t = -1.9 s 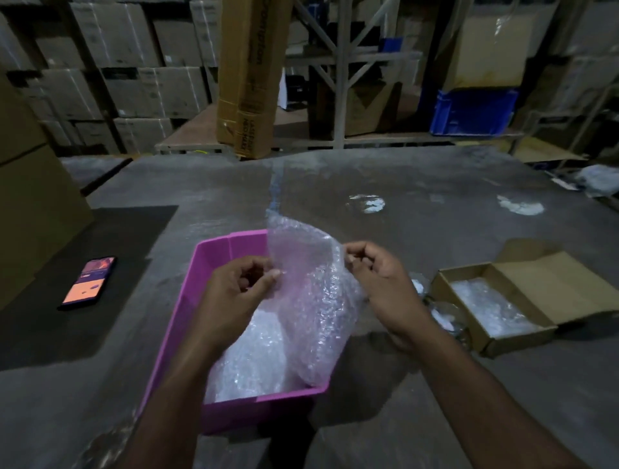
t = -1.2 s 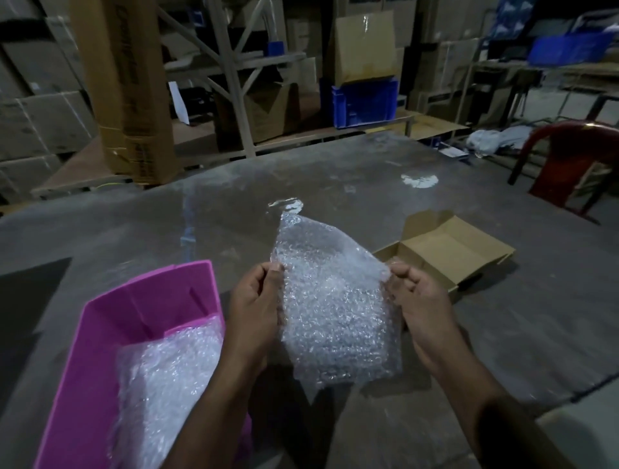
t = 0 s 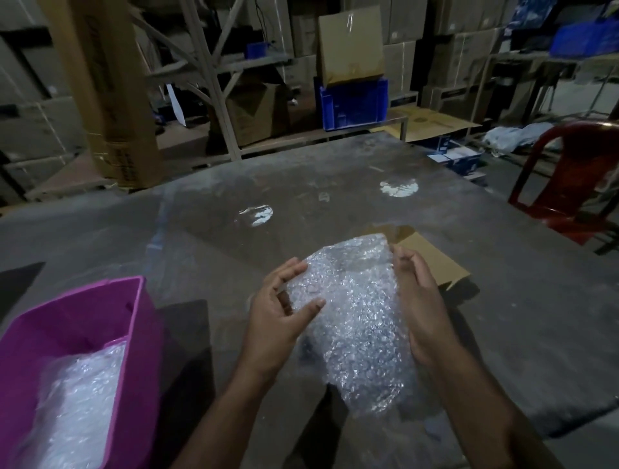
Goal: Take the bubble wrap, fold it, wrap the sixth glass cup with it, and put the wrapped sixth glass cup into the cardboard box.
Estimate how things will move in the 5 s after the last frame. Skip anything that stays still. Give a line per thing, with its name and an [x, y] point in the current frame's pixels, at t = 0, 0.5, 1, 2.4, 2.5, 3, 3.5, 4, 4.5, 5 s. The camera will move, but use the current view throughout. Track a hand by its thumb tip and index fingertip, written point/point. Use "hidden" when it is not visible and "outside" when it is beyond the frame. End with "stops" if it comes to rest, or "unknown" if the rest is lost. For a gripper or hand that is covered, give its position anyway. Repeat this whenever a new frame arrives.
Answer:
bubble wrap sheet: [356, 319] [364, 293] [367, 285] [360, 281] [362, 281] [351, 276] [352, 280] [354, 266] [355, 277] [350, 261]
left hand: [327, 299]/[309, 267] [322, 271]/[317, 266] [325, 248]/[320, 253] [327, 244]/[317, 239] [335, 252]/[316, 233] [315, 239]/[307, 240] [297, 249]/[317, 243] [323, 246]/[323, 249] [301, 249]/[320, 240] [333, 264]/[327, 244]
right hand: [396, 248]/[384, 248] [389, 248]/[391, 261] [380, 247]/[382, 218] [382, 228]/[376, 233] [384, 224]/[376, 234] [370, 239]/[376, 210] [377, 238]/[370, 227] [375, 242]/[377, 240] [378, 235]/[369, 226] [370, 254]/[368, 238]

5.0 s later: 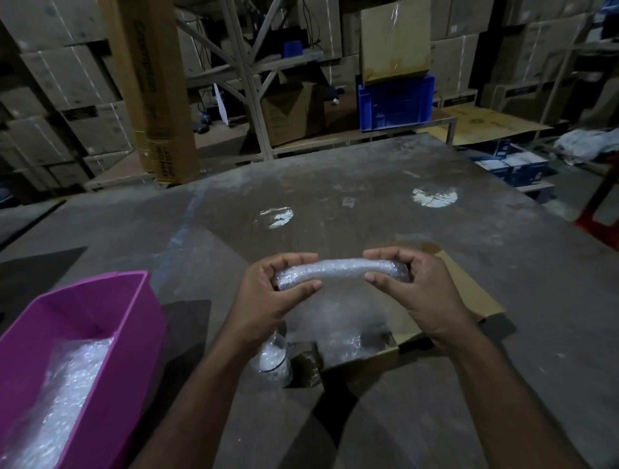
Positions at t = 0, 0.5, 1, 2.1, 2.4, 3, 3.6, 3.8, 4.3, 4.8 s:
bubble wrap sheet: [341, 282] [338, 286] [343, 277] [342, 279] [335, 287] [338, 282] [329, 276] [331, 276] [328, 272] [316, 270]
left hand: [321, 285]/[317, 260] [302, 262]/[299, 242] [323, 283]/[320, 255] [321, 283]/[316, 267] [310, 269]/[301, 248] [315, 273]/[307, 267] [321, 271]/[314, 260] [314, 269]/[311, 267] [325, 283]/[321, 258] [329, 274]/[314, 265]
right hand: [366, 276]/[367, 257] [370, 262]/[360, 247] [361, 277]/[363, 266] [364, 274]/[361, 273] [354, 295]/[347, 264] [365, 270]/[350, 261] [360, 274]/[341, 266] [348, 290]/[342, 280] [346, 275]/[338, 263] [336, 287]/[325, 289]

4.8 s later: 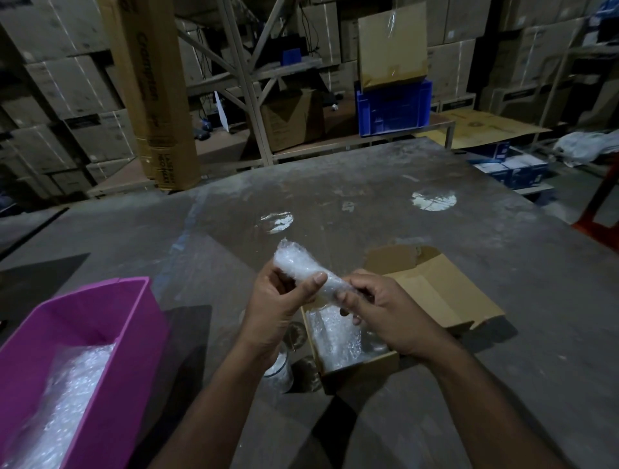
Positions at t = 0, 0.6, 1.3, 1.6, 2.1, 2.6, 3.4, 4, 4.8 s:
bubble wrap sheet: [315, 275] [313, 284] [342, 309] [311, 290] [281, 299] [265, 349] [263, 359] [257, 357] [264, 359]
left hand: [328, 278]/[313, 269] [295, 267]/[283, 260] [338, 319]/[344, 312] [312, 303]/[302, 279] [290, 313]/[274, 300] [245, 341]/[243, 330] [259, 353]/[256, 356] [266, 359]/[251, 346] [259, 382]/[258, 343]
right hand: [335, 292]/[324, 294] [331, 312]/[318, 288] [342, 277]/[342, 276] [332, 276]/[320, 289] [287, 318]/[279, 273] [272, 356]/[260, 331] [267, 360]/[263, 349] [285, 368]/[259, 370] [282, 376]/[264, 367]

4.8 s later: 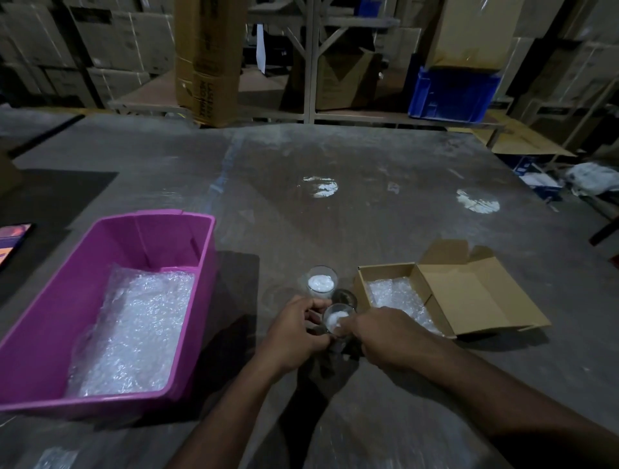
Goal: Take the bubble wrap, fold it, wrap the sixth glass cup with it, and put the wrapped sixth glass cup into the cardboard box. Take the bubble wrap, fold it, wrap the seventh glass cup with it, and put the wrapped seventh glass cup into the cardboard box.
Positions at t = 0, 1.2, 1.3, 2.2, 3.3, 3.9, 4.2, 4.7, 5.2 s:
bubble wrap sheet: [338, 320] [339, 320] [340, 320] [339, 325] [356, 331] [420, 303] [421, 309] [414, 318] [413, 317]
clear glass cup: [339, 329] [339, 327] [339, 328] [340, 329] [353, 330] [411, 303] [411, 309] [407, 319] [406, 319]
left hand: [332, 339]/[331, 304] [337, 336]/[330, 302] [336, 337]/[330, 303] [333, 340]/[329, 304] [338, 356]/[333, 309] [397, 319]/[393, 288] [392, 318]/[394, 291] [386, 327]/[382, 306] [379, 322]/[378, 306]
right hand: [357, 338]/[335, 327] [366, 344]/[326, 322] [366, 347]/[327, 323] [363, 348]/[336, 317] [358, 337]/[369, 301] [428, 325]/[418, 287] [424, 326]/[414, 293] [417, 329]/[411, 303] [414, 331]/[407, 303]

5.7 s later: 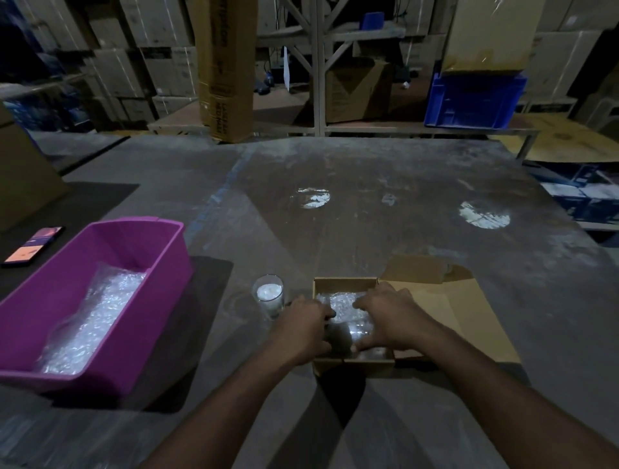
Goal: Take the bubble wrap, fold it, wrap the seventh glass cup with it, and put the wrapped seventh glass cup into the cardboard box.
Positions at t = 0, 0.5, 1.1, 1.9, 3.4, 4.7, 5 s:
bubble wrap sheet: [354, 334] [343, 340] stops
clear glass cup: [270, 296] [270, 296] [275, 266] [354, 285] [343, 307] stops
left hand: [327, 344]/[332, 314] [255, 279]/[248, 281] [273, 290]/[262, 244] [334, 296]/[324, 259] [321, 299]/[320, 306] [327, 306]/[335, 292] [327, 303]/[334, 286]
right hand: [350, 346]/[353, 302] [271, 306]/[282, 262] [265, 284]/[274, 238] [350, 301]/[350, 270] [358, 314]/[347, 299] [351, 337]/[348, 335] [349, 334]/[347, 327]

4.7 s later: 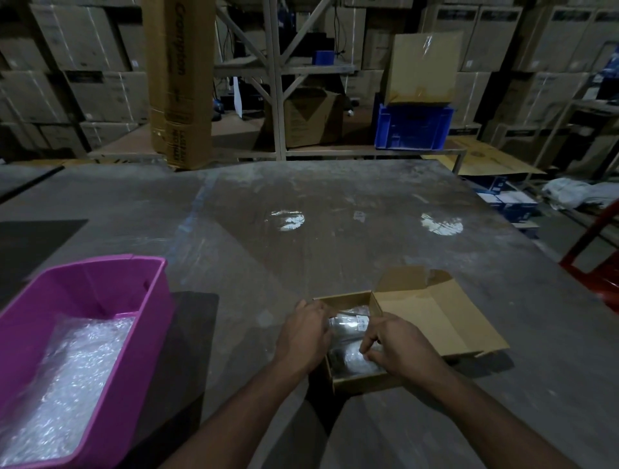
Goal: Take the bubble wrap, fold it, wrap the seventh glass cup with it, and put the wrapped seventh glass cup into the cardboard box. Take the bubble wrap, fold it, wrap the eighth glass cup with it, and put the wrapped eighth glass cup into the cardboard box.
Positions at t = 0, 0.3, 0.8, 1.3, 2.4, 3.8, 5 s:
small bubble wrap sheet: [66, 385] [66, 385] [66, 385] [66, 385] [72, 376] [143, 324] [262, 343]
left hand: [333, 324]/[337, 310] [333, 321]/[336, 304] [333, 326]/[338, 306] [323, 321]/[326, 304] [22, 382]/[20, 364] [88, 304]/[99, 319] [233, 328]/[229, 295]
right hand: [362, 352]/[359, 350] [361, 349]/[357, 343] [378, 344]/[362, 336] [372, 336]/[359, 327] [88, 428]/[83, 414] [112, 321]/[151, 300] [268, 334]/[276, 302]

